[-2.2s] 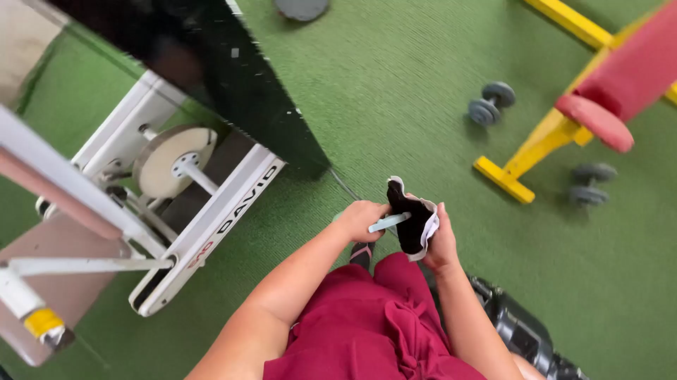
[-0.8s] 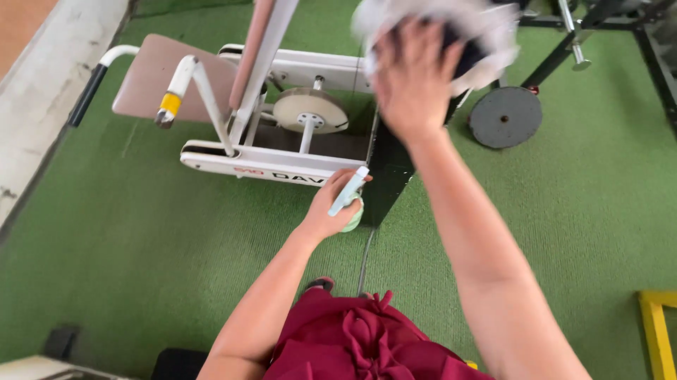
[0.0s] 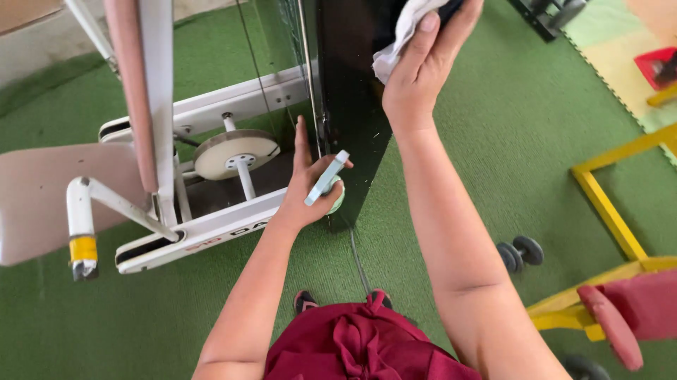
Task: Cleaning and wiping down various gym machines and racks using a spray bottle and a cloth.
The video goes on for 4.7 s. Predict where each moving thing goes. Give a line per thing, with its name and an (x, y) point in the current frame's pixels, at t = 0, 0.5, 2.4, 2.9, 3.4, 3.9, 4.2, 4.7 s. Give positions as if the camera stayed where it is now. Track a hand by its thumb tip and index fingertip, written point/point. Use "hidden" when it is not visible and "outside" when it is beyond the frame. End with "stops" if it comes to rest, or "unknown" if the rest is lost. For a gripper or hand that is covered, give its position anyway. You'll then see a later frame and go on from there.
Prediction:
pale green spray bottle: (329, 186) (331, 183) (376, 94) (369, 91) (371, 96) (373, 101) (373, 123) (299, 211)
black and white cloth: (410, 34) (385, 153) outside outside outside (379, 108) (360, 118) (356, 141)
left hand: (339, 183)/(347, 163) (330, 186)/(342, 167) (393, 62)/(409, 29) (383, 62)/outside (387, 64)/outside (380, 73)/(403, 12) (372, 90)/outside (313, 203)/(284, 131)
right hand: (431, 23)/outside (384, 158)/(392, 144) outside outside outside (347, 141)/(344, 119) (344, 161)/(330, 146) (342, 172)/(325, 163)

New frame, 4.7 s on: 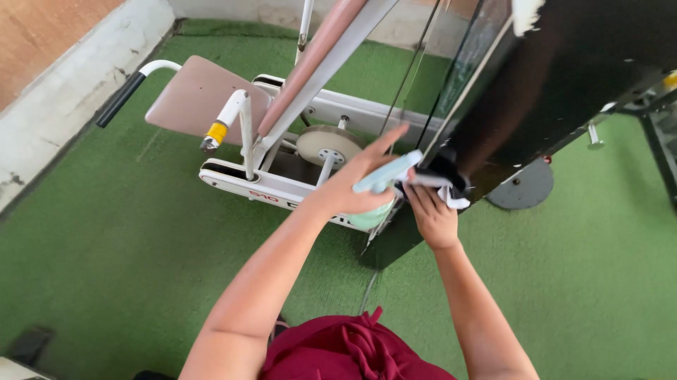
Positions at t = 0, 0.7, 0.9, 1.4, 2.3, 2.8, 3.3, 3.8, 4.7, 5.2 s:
pale green spray bottle: (377, 192) (279, 254) (268, 258) (277, 233) (282, 221) (282, 217) (266, 224) (215, 226) (106, 230) (124, 202)
black and white cloth: (442, 184) (290, 242) (287, 240) (350, 210) (303, 187) (340, 192) (266, 210) (237, 225) (167, 215) (235, 158)
left hand: (389, 194)/(408, 129) (273, 262)/(281, 256) (270, 261)/(277, 255) (279, 237)/(284, 223) (289, 224)/(289, 212) (286, 218)/(286, 207) (271, 226)/(269, 213) (238, 254)/(238, 242) (112, 232)/(114, 216) (129, 202)/(132, 191)
right hand: (414, 201)/(407, 184) (300, 235)/(297, 233) (291, 238)/(294, 234) (345, 213)/(353, 213) (298, 200)/(310, 186) (322, 201)/(346, 192) (276, 209)/(276, 211) (253, 231)/(250, 232) (176, 203)/(169, 209) (227, 170)/(233, 158)

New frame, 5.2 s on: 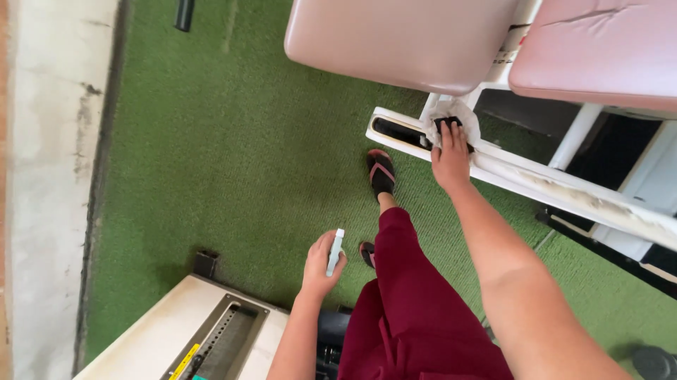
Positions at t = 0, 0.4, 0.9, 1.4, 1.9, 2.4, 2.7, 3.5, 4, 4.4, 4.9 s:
pale green spray bottle: (334, 254) (336, 178) (349, 165) (341, 182) (279, 185) (263, 105) (291, 18) outside outside outside (195, 18)
black and white cloth: (450, 126) (393, 114) (378, 129) (453, 186) (297, 152) (351, 9) (373, 16) outside outside (473, 47) outside
left hand: (340, 254)/(337, 232) (342, 175)/(339, 151) (353, 169)/(355, 143) (340, 186)/(351, 166) (283, 188)/(286, 177) (271, 106)/(278, 79) (302, 20)/outside outside outside outside (206, 26)/(221, 6)
right hand: (435, 148)/(444, 124) (372, 132)/(369, 114) (384, 159)/(380, 152) (432, 187)/(437, 185) (327, 146)/(312, 147) (322, 36)/(343, 5) (337, 30)/outside outside outside (440, 23)/(480, 31) (289, 3)/outside

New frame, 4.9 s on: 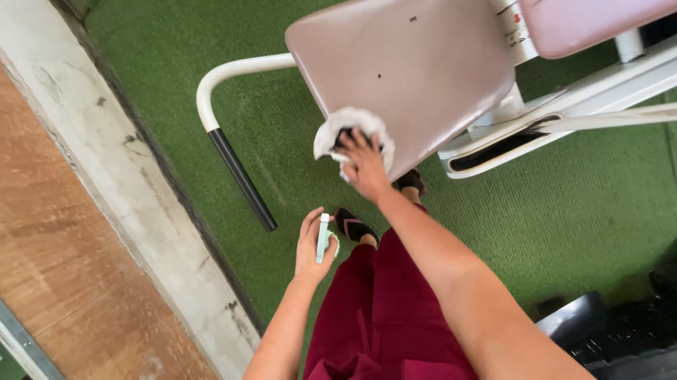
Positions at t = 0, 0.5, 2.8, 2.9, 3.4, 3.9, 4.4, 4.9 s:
pale green spray bottle: (324, 240) (370, 241) outside (602, 3) (506, 30) outside (542, 38) (522, 57)
black and white cloth: (353, 141) (374, 196) hidden outside outside outside (666, 8) (514, 13)
left hand: (332, 237)/(330, 217) (372, 248)/(374, 236) (628, 2)/outside (609, 13)/outside (514, 35)/(524, 1) (605, 5)/outside (543, 47)/(560, 14) (522, 69)/(532, 40)
right hand: (344, 164)/(339, 145) (403, 191)/(384, 196) unknown

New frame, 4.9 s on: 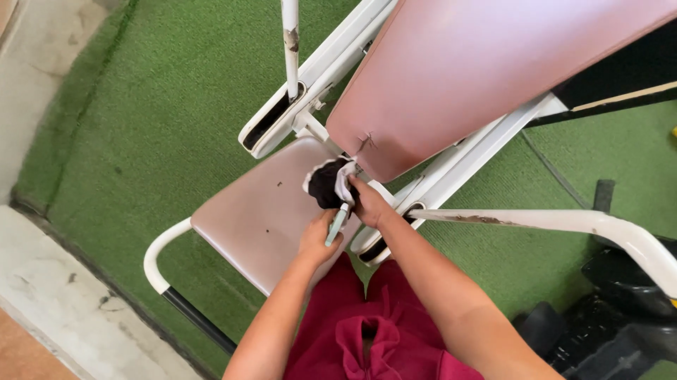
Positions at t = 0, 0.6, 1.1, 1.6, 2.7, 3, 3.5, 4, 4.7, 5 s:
pale green spray bottle: (336, 226) (395, 252) (405, 272) (381, 297) (381, 361) (388, 376) (451, 359) (550, 353) (520, 373) (483, 378)
black and white cloth: (332, 184) (440, 217) (528, 206) (447, 206) (647, 239) (648, 236) (617, 251) (656, 250) (599, 210) (582, 256)
left hand: (338, 234)/(339, 212) (400, 260)/(401, 238) (412, 278)/(409, 255) (386, 297)/(380, 276) (389, 366)/(390, 346) outside/(398, 359) (459, 361)/(462, 341) (560, 358)/(565, 339) (530, 377)/(526, 355) outside/(488, 362)
right hand: (353, 177)/(340, 180) (454, 227)/(450, 208) (491, 222)/(490, 200) (432, 217)/(428, 203) (626, 261)/(675, 236) (616, 252)/outside (661, 230)/(653, 215) (639, 280)/(665, 245) (593, 219)/(607, 200) (557, 284)/(562, 264)

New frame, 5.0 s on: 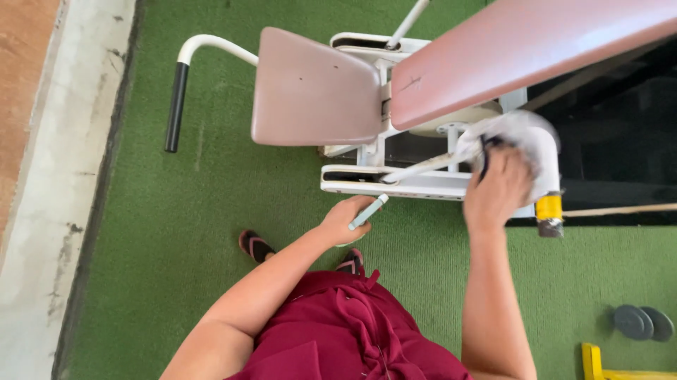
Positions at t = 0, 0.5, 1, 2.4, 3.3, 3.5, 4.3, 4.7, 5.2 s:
pale green spray bottle: (364, 215) (259, 191) (187, 172) (233, 59) (204, 80) (163, 104) (48, 126) (71, 91) (97, 48)
black and white cloth: (502, 148) (283, 162) (199, 141) (295, 36) (266, 71) (189, 85) (109, 102) (179, 115) (214, 48)
left hand: (367, 225)/(377, 207) (262, 197)/(270, 183) (188, 182)/(190, 169) (238, 60)/(243, 50) (203, 83)/(211, 71) (158, 106)/(167, 94) (51, 129)/(59, 115) (76, 93)/(84, 83) (101, 52)/(112, 43)
right hand: (471, 171)/(486, 152) (292, 167)/(292, 167) (216, 136)/(210, 145) (281, 44)/(288, 33) (258, 83)/(265, 75) (204, 81)/(197, 84) (112, 102)/(116, 101) (167, 125)/(177, 112) (198, 62)/(202, 43)

